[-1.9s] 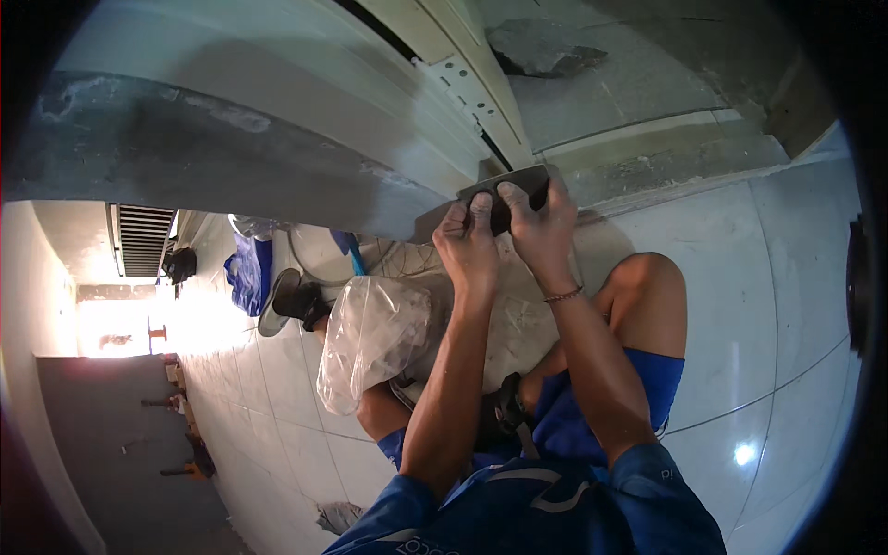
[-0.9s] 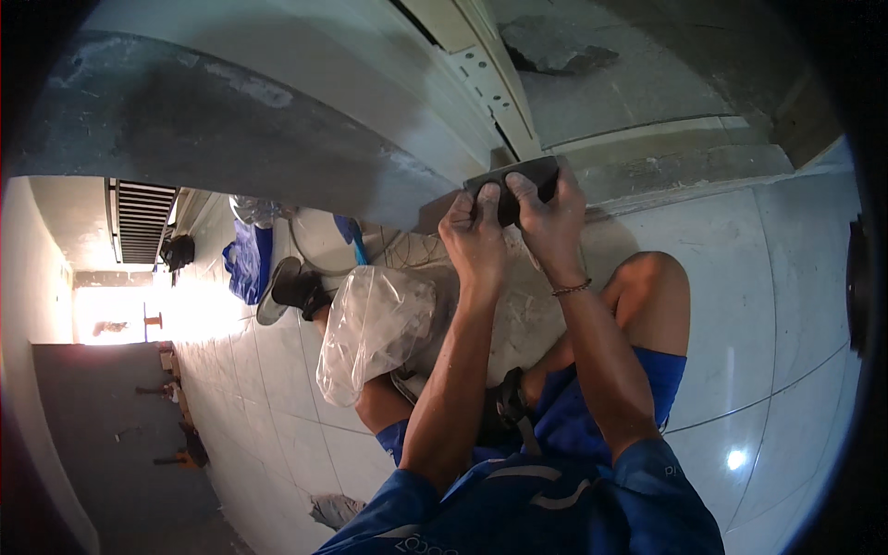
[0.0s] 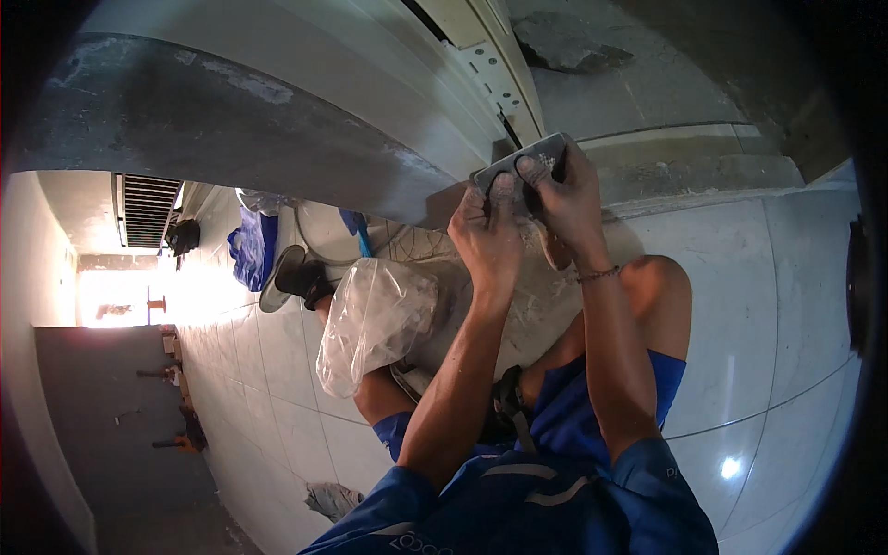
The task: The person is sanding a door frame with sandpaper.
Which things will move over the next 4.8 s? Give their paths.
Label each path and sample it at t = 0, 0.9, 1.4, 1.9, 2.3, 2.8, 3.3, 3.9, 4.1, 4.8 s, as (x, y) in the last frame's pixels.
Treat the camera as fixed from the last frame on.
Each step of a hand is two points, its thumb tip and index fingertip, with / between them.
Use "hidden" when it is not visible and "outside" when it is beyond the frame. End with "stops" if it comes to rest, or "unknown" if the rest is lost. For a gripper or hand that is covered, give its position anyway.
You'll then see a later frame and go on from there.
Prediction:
wide metal scraper with wooden handle: (524, 183) (529, 201) (526, 198) (523, 208) (517, 204) (520, 208) (502, 195) (486, 169) (493, 186) (479, 183)
left hand: (504, 179)/(506, 179) (510, 197)/(513, 196) (507, 192)/(506, 190) (508, 196)/(509, 194) (505, 195)/(504, 189) (504, 203)/(506, 198) (487, 186)/(488, 178) (462, 166)/(463, 155) (472, 184)/(473, 174) (461, 181)/(466, 189)
right hand: (519, 164)/(531, 159) (517, 180)/(529, 173) (518, 178)/(525, 171) (516, 183)/(524, 177) (507, 179)/(515, 171) (511, 186)/(520, 178) (495, 168)/(508, 162) (471, 143)/(487, 129) (484, 167)/(506, 154) (475, 162)/(501, 153)

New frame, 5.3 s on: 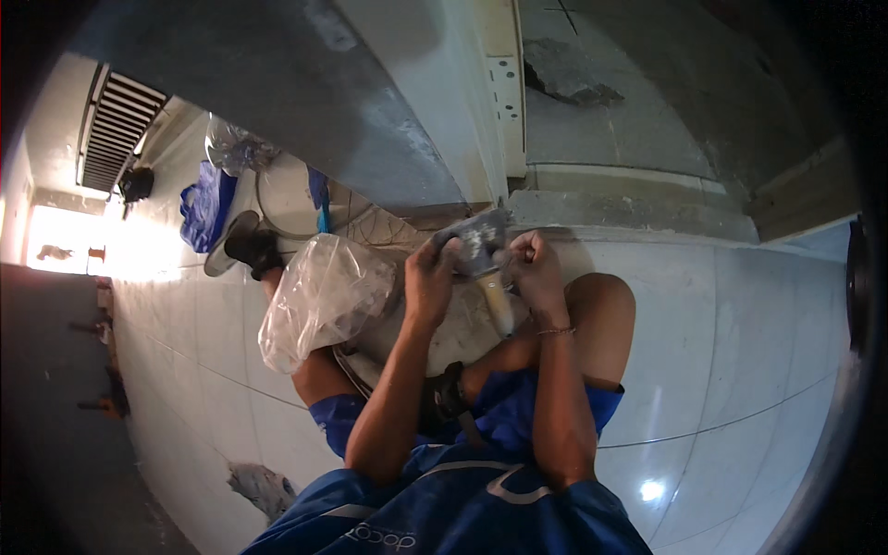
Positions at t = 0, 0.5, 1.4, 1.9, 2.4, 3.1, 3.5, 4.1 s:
wide metal scraper with wooden handle: (480, 253) (457, 292) (462, 297) (463, 296) (473, 317) (473, 336) (460, 324) (460, 329)
folded piece of sandpaper: hidden (511, 295) (535, 309) (547, 252) (533, 110) (530, 185) (509, 177) (519, 189)
left hand: (460, 243)/(466, 237) (446, 285)/(446, 278) (450, 303)/(450, 286) (453, 301)/(453, 287) (457, 313)/(464, 303) (459, 327)/(474, 323) (447, 326)/(465, 307) (453, 331)/(468, 313)
right hand: (495, 254)/(513, 251) (503, 316)/(505, 303) (530, 330)/(536, 310) (544, 247)/(553, 248) (505, 93)/(525, 106) (509, 163)/(525, 173) (494, 148)/(505, 166) (508, 164)/(527, 170)

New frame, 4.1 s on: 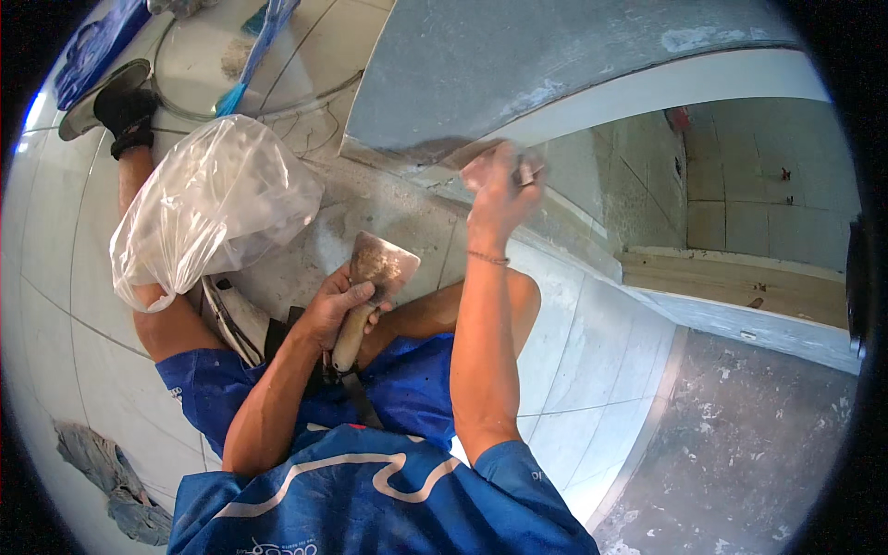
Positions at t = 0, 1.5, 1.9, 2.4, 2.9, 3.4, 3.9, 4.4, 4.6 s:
wide metal scraper with wooden handle: (375, 283) (369, 283) (381, 229) (394, 226) (457, 151) (468, 158) (428, 183) (425, 174) (413, 165)
folded piece of sandpaper: (501, 169) (550, 125) (533, 134) (541, 116) (530, 112) (519, 131) (556, 100) (550, 101) (566, 105)
left hand: (373, 285)/(380, 267) (367, 287)/(373, 273) (382, 247)/(380, 208) (398, 237)/(395, 201) (473, 160)/(468, 124) (480, 172)/(468, 138) (436, 195)/(434, 159) (431, 191)/(427, 160) (423, 174)/(420, 145)
right hand: (510, 145)/(514, 157) (588, 117)/(579, 117) (567, 122)/(562, 130) (570, 104)/(564, 117) (550, 106)/(544, 121) (540, 119)/(533, 133) (560, 90)/(566, 115) (570, 87)/(571, 114) (578, 83)/(588, 103)

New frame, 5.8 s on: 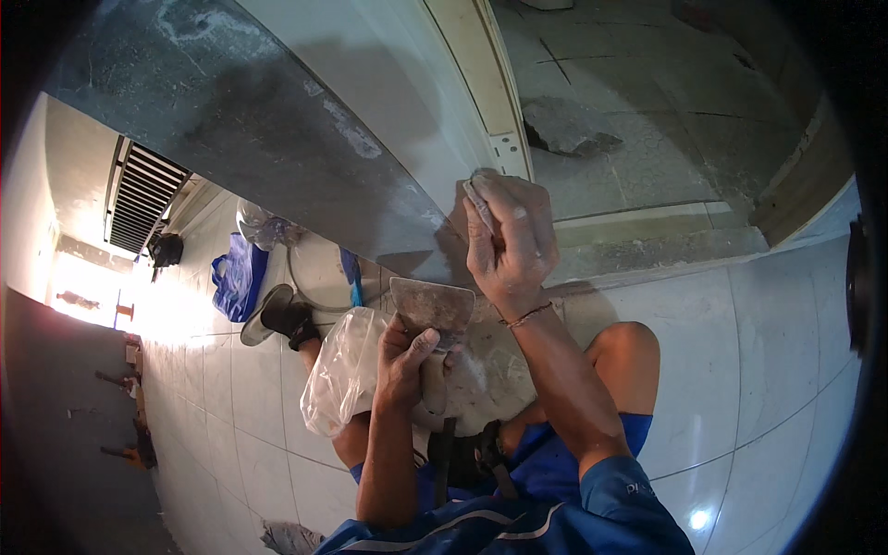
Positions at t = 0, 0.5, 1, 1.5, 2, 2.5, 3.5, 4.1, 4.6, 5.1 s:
wide metal scraper with wooden handle: (433, 318) (433, 326) (441, 324) (421, 288) (417, 295) (423, 300) (415, 311) (415, 318) (432, 305) (417, 310)
folded piece of sandpaper: (479, 203) (483, 198) (484, 201) (480, 187) (486, 187) (478, 185) (519, 174) (498, 128) (503, 131) (515, 161)
left hand: (433, 333)/(435, 312) (436, 338)/(436, 318) (444, 338)/(444, 318) (429, 303)/(423, 273) (420, 310)/(413, 277) (428, 314)/(423, 282) (416, 320)/(410, 291) (416, 333)/(419, 310) (434, 315)/(435, 288) (418, 327)/(420, 294)
right hand: (465, 201)/(479, 181) (476, 193)/(483, 179) (481, 196)/(483, 178) (484, 193)/(482, 176) (489, 194)/(483, 179) (482, 190)/(479, 174) (500, 177)/(506, 169) (483, 127)/(498, 115) (484, 127)/(502, 127) (494, 151)/(511, 151)

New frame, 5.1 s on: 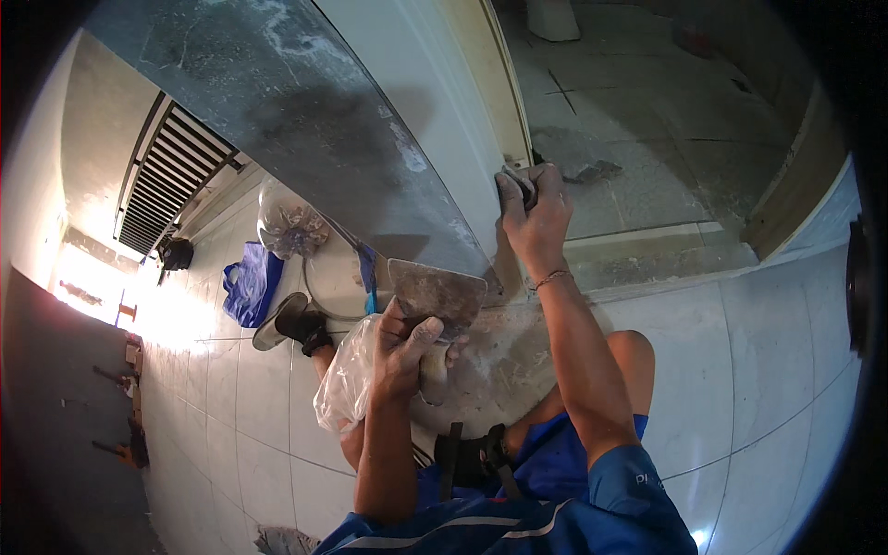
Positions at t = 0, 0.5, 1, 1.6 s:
wide metal scraper with wooden handle: (436, 307) (433, 314) (482, 364) (441, 407)
folded piece of sandpaper: (520, 183) (528, 221) (547, 340) (488, 399)
left hand: (437, 320)/(437, 294) (434, 329)/(434, 301) (485, 369)/(485, 358) (438, 413)/(448, 402)
right hand: (502, 174)/(517, 174) (518, 213)/(534, 213) (551, 341)/(559, 343) (485, 401)/(498, 399)

